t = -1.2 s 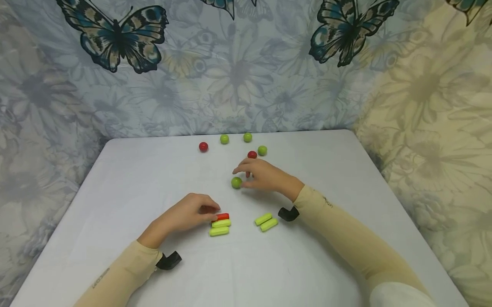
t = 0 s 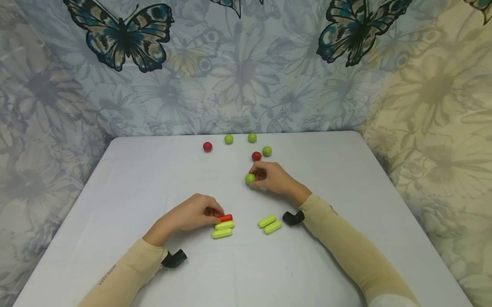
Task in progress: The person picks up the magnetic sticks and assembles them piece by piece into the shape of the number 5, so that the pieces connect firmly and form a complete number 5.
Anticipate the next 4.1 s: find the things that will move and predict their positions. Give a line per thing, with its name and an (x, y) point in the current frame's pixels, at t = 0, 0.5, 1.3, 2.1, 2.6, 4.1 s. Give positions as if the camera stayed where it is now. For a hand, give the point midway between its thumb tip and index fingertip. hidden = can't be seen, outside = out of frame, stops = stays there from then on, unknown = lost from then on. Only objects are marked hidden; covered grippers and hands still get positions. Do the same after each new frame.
red magnetic stick: (224, 218) (224, 215) (231, 181) (234, 178) stops
left hand: (228, 221) (227, 216) (236, 183) (239, 178) (242, 178) (221, 170)

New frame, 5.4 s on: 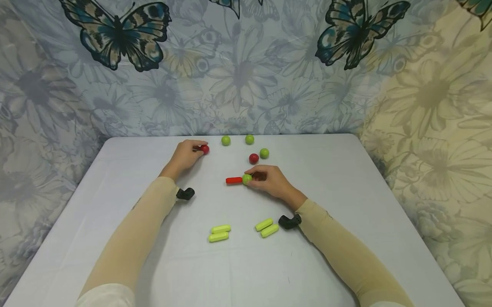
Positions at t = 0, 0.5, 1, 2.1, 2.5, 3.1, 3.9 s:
red magnetic ball: (204, 149) (206, 152) (210, 157) (218, 173) (221, 175) stops
left hand: (211, 148) (213, 151) (217, 156) (226, 173) stops

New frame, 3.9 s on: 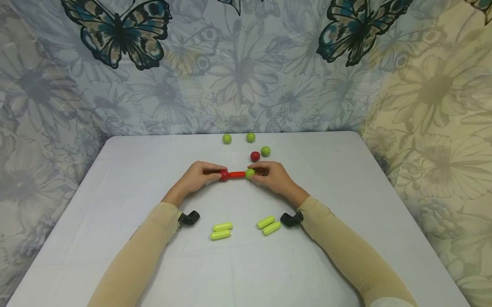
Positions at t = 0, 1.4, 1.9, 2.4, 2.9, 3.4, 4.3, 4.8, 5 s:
lime green magnetic stick: (266, 222) (266, 222) (264, 220) (265, 209) (265, 209) (262, 204) (243, 188) (232, 182) (228, 182)
right hand: (256, 174) (273, 214) (270, 220) (270, 211) (271, 211) (269, 207) (250, 191) (239, 185) (235, 185)

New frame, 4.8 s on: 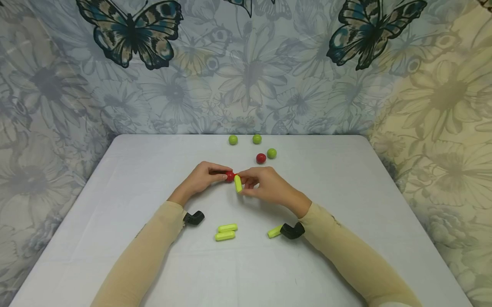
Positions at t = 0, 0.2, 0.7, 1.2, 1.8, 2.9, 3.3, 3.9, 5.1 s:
right hand: (245, 187) (241, 186) (240, 186) (239, 189) (236, 190) (252, 169) (273, 141) (279, 148) (281, 153)

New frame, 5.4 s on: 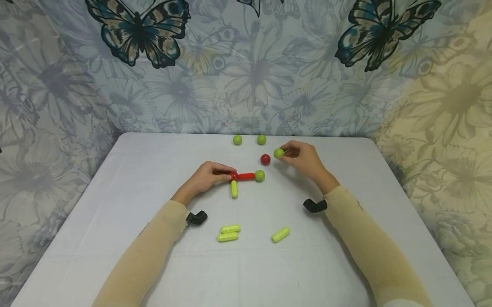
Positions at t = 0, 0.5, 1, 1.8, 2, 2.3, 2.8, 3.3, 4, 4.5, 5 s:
green magnetic ball: (278, 153) (276, 155) (273, 157) (257, 174) (256, 178) (250, 182) (244, 192) (238, 204) (235, 202) stops
right hand: (287, 154) (284, 157) (280, 159) (265, 176) (263, 180) (258, 186) (252, 195) (246, 207) (242, 206) stops

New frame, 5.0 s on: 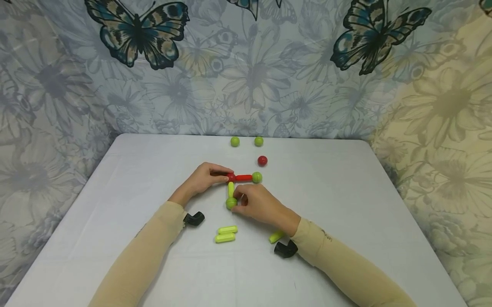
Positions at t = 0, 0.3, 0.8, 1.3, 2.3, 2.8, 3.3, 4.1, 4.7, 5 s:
lime green magnetic stick: (276, 237) (276, 237) (276, 237) (276, 237) (271, 228) (266, 200) (260, 194) (254, 198) (249, 203) (247, 203)
left hand: (238, 176) (237, 173) (237, 179) (237, 199) (239, 203) stops
right hand: (239, 206) (251, 194) (279, 195) (287, 217) (277, 231) (274, 205) (267, 198) (260, 201) (255, 206) (254, 205)

